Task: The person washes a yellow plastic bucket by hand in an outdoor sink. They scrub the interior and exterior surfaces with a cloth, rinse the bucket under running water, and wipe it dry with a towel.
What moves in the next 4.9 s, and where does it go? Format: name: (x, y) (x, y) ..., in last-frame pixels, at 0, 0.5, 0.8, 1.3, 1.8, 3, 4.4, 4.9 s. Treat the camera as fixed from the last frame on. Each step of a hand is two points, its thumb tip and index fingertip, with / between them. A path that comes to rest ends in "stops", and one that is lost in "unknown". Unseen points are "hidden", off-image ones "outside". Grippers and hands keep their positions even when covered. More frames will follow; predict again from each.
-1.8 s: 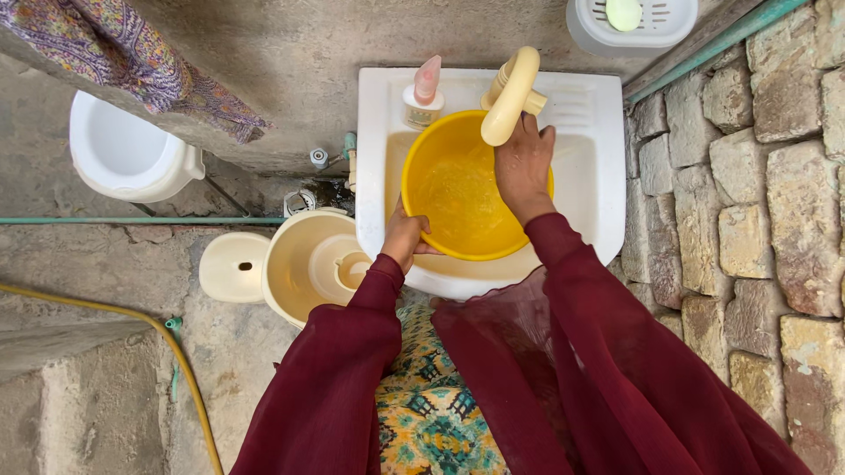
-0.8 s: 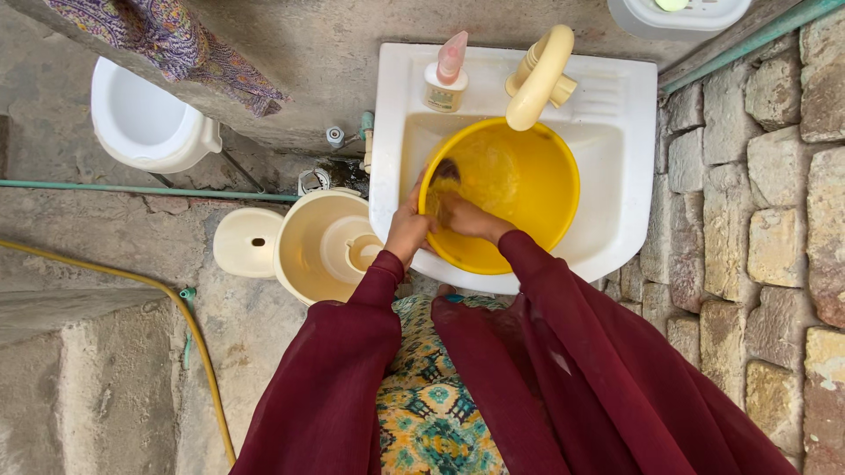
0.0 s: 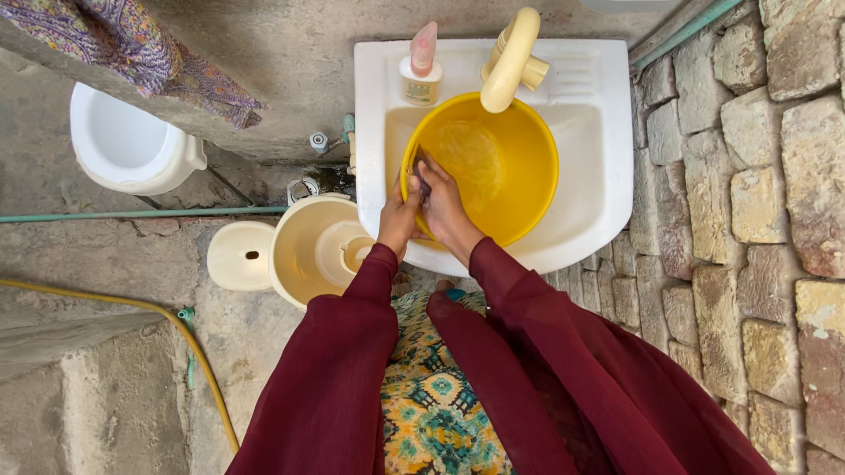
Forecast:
yellow plastic bucket: (481, 170) (486, 175) (482, 167) (502, 168) (501, 152) (515, 146) (525, 171) (540, 158)
small dark purple scrubbing cloth: (421, 169) (529, 125) (546, 144) (575, 179) (575, 184) hidden hidden hidden
left hand: (415, 179)/(412, 170) (429, 197)/(419, 150) (421, 183)/(411, 138) (458, 158)/(450, 130) (453, 131)/(433, 111) (465, 103)/(425, 97) (473, 110)/(486, 88) (486, 102)/(488, 82)
right hand: (409, 200)/(405, 189) (535, 169)/(534, 148) (432, 217)/(427, 205) (548, 172)/(553, 164) (558, 160)/(554, 164) (604, 160)/(584, 158) (566, 211)/(563, 188) (540, 243)/(541, 208)

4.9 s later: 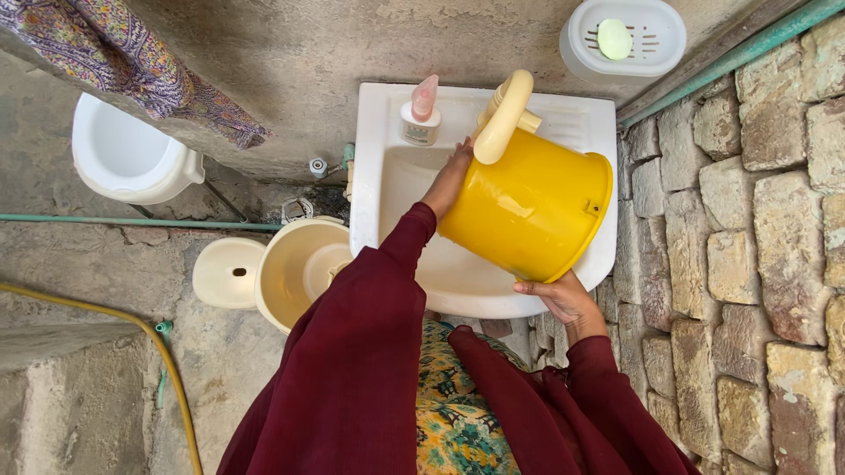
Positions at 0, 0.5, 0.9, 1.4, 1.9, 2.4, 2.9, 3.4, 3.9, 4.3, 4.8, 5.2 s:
yellow plastic bucket: (526, 203) (502, 200) (505, 202) (510, 203) (480, 193) (455, 201) (479, 210) (479, 220) (448, 224) (465, 222) (475, 223) (488, 208)
left hand: (476, 147)/(479, 127) (439, 174)/(427, 147) (423, 182)/(430, 176) (426, 165)/(442, 172) (431, 164)/(433, 152) (409, 173)/(412, 161) (441, 194)/(427, 162) (387, 173)/(409, 174) (402, 237)/(379, 209) (420, 274)/(408, 233) (404, 252)/(408, 210) (406, 182)/(400, 176)
right hand: (522, 286)/(525, 251) (570, 231)/(550, 212) (587, 238)/(566, 217) (572, 240)/(558, 230) (496, 270)/(497, 249) (490, 237)/(485, 216) (510, 208)/(504, 202) (575, 219)/(540, 202) (530, 195)/(497, 191) (521, 199)/(490, 188) (542, 211)/(517, 198) (534, 228)/(533, 210)

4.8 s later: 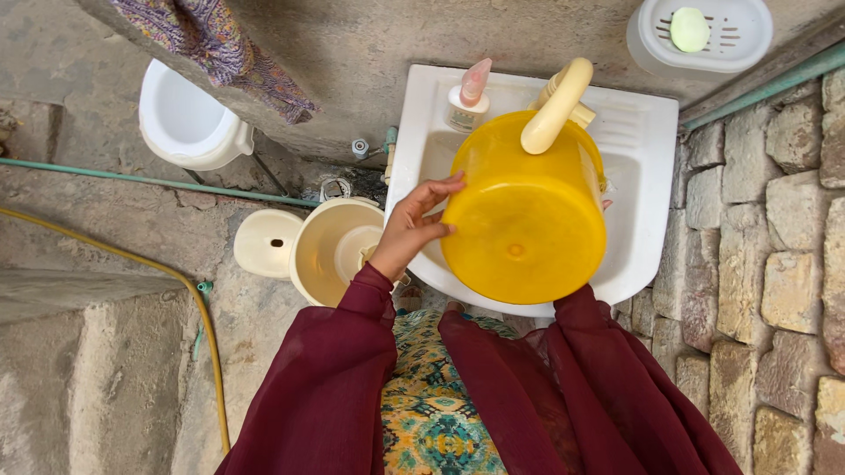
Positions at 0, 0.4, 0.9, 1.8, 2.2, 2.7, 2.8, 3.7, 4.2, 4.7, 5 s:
yellow plastic bucket: (524, 211) (538, 198) (574, 198) (549, 201) (547, 204) (535, 197) (525, 195) (511, 185) stops
small dark purple scrubbing cloth: hidden hidden hidden hidden hidden hidden hidden (499, 156) (479, 183) (508, 159) (499, 185)
left hand: (451, 231)/(460, 189) (456, 163)/(449, 156) (512, 137)/(520, 137) (478, 135)/(491, 141) (496, 138)/(510, 142) (473, 193)/(473, 150) (463, 196)/(468, 156) (449, 221)/(445, 183) (451, 223)/(445, 186) stops
right hand: (595, 206)/(568, 191) (586, 223)/(586, 204) (583, 219)/(590, 207) (624, 226)/(607, 208) (559, 224)/(559, 219) (465, 248)/(479, 240) (461, 254)/(471, 236) (501, 161)/(500, 151) (507, 153)/(508, 143) (560, 131)/(549, 119) (550, 146)/(550, 131)

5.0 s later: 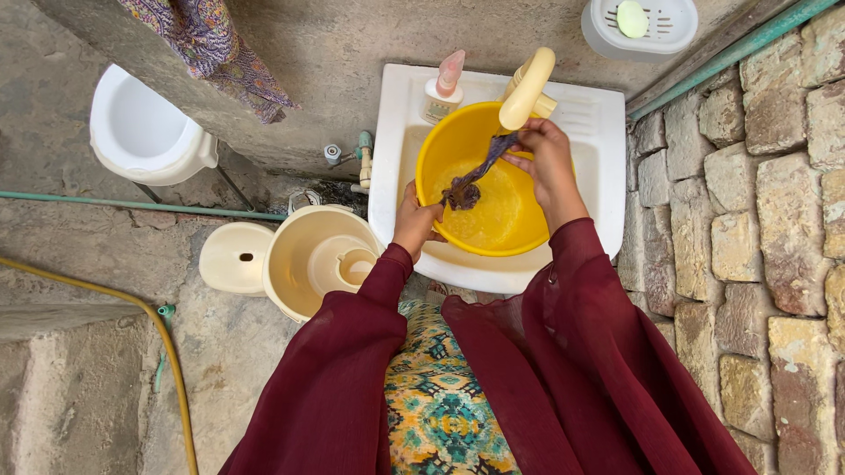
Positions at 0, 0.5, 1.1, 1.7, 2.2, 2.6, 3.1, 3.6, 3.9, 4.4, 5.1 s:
yellow plastic bucket: (491, 178) (502, 181) (494, 185) (491, 186) (490, 185) (494, 181) (491, 186) (494, 183) (498, 191) (504, 192) (507, 196)
small dark purple scrubbing cloth: (478, 174) (456, 179) (472, 176) (490, 182) (476, 189) (459, 186) (478, 180) (472, 183) (471, 195) (463, 188) (467, 195)
left hand: (441, 212)/(427, 178) (443, 213)/(431, 171) (439, 213)/(424, 176) (439, 216)/(424, 178) (436, 218)/(419, 177) (437, 218)/(423, 176) (433, 224)/(419, 181) (438, 221)/(424, 181) (440, 227)/(427, 187) (445, 227)/(432, 184) (449, 228)/(433, 185)
right hand: (523, 135)/(521, 122) (477, 209)/(456, 206) (483, 157)/(488, 156) (516, 173)/(495, 164) (509, 199)/(496, 194) (480, 233)/(480, 230) (487, 223)/(487, 223) (477, 244)/(487, 240) (493, 201)/(491, 195) (491, 202)/(488, 191) (458, 245)/(458, 241)

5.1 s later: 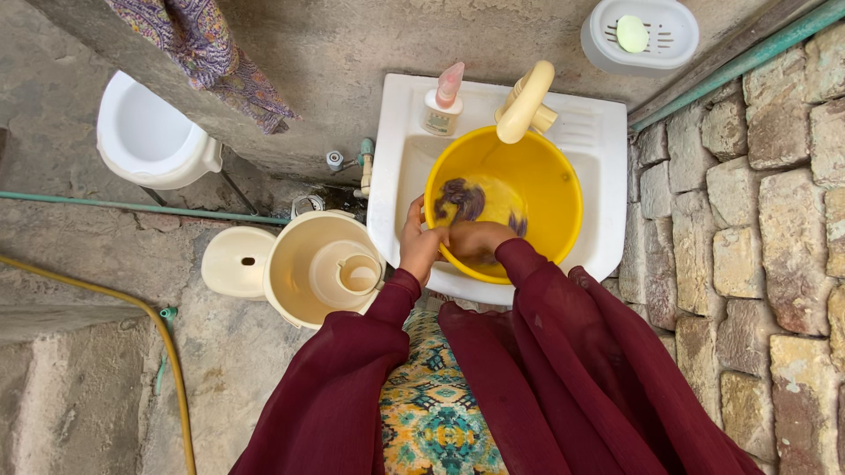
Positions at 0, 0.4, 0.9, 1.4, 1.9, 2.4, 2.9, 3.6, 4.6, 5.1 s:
yellow plastic bucket: (503, 205) (499, 195) (500, 200) (495, 204) (494, 206) (483, 203) (478, 200) (472, 193) (485, 216) (458, 218)
small dark purple scrubbing cloth: (465, 202) (481, 182) (462, 183) (470, 211) (446, 244) (501, 180) (469, 204) (418, 244) (563, 219) (556, 217)
left hand: (445, 236)/(429, 192) (439, 230)/(423, 186) (442, 232)/(429, 187) (436, 234)/(422, 187) (432, 233)/(423, 186) (420, 228)/(411, 181) (414, 221)/(412, 171) (411, 228)/(403, 185) (453, 184)/(443, 156) (480, 191)/(472, 159)
right hand: (454, 252)/(455, 247) (478, 242)/(478, 236) (434, 228)/(448, 182) (475, 204)/(481, 174) (429, 217)/(421, 226) (499, 211)/(495, 196) (457, 263)/(470, 263) (428, 266)/(419, 245) (532, 211)/(533, 209) (537, 205)/(531, 209)

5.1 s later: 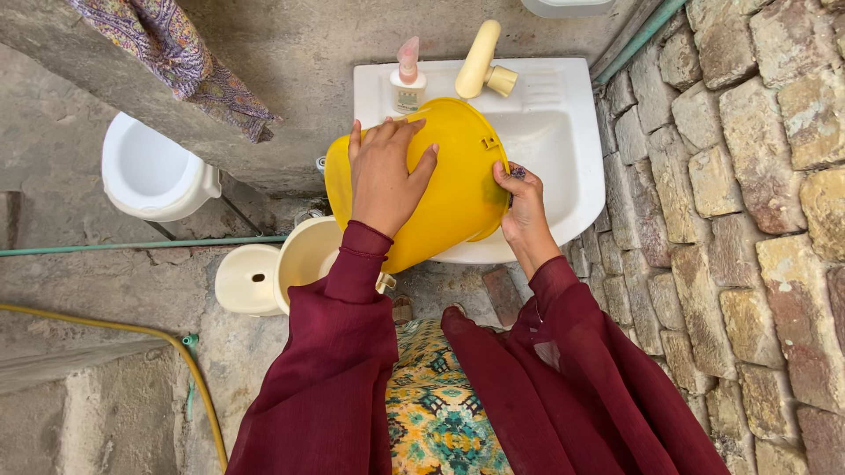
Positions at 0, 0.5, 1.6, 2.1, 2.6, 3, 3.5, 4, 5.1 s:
yellow plastic bucket: (422, 185) (472, 194) (470, 165) (465, 165) (467, 166) (467, 165) (466, 167) (483, 163) (473, 167)
small dark purple scrubbing cloth: (518, 172) (538, 150) (462, 121) (461, 129) (444, 147) (449, 157) (448, 146) (459, 155) (421, 149)
left hand: (432, 148)/(421, 122) (425, 135)/(422, 129) (421, 198)/(405, 163) (415, 199)/(402, 166) (416, 200)/(403, 163) (414, 198)/(403, 161) (416, 198)/(401, 161) (426, 199)/(408, 156) (420, 207)/(403, 162)
right hand: (498, 163)/(494, 169) (498, 159)/(504, 158) (472, 104)/(467, 99) (451, 127)/(456, 123) (461, 129)/(461, 122) (473, 133)/(472, 125) (481, 123)/(478, 112) (465, 178)/(465, 144) (420, 163)/(423, 134)

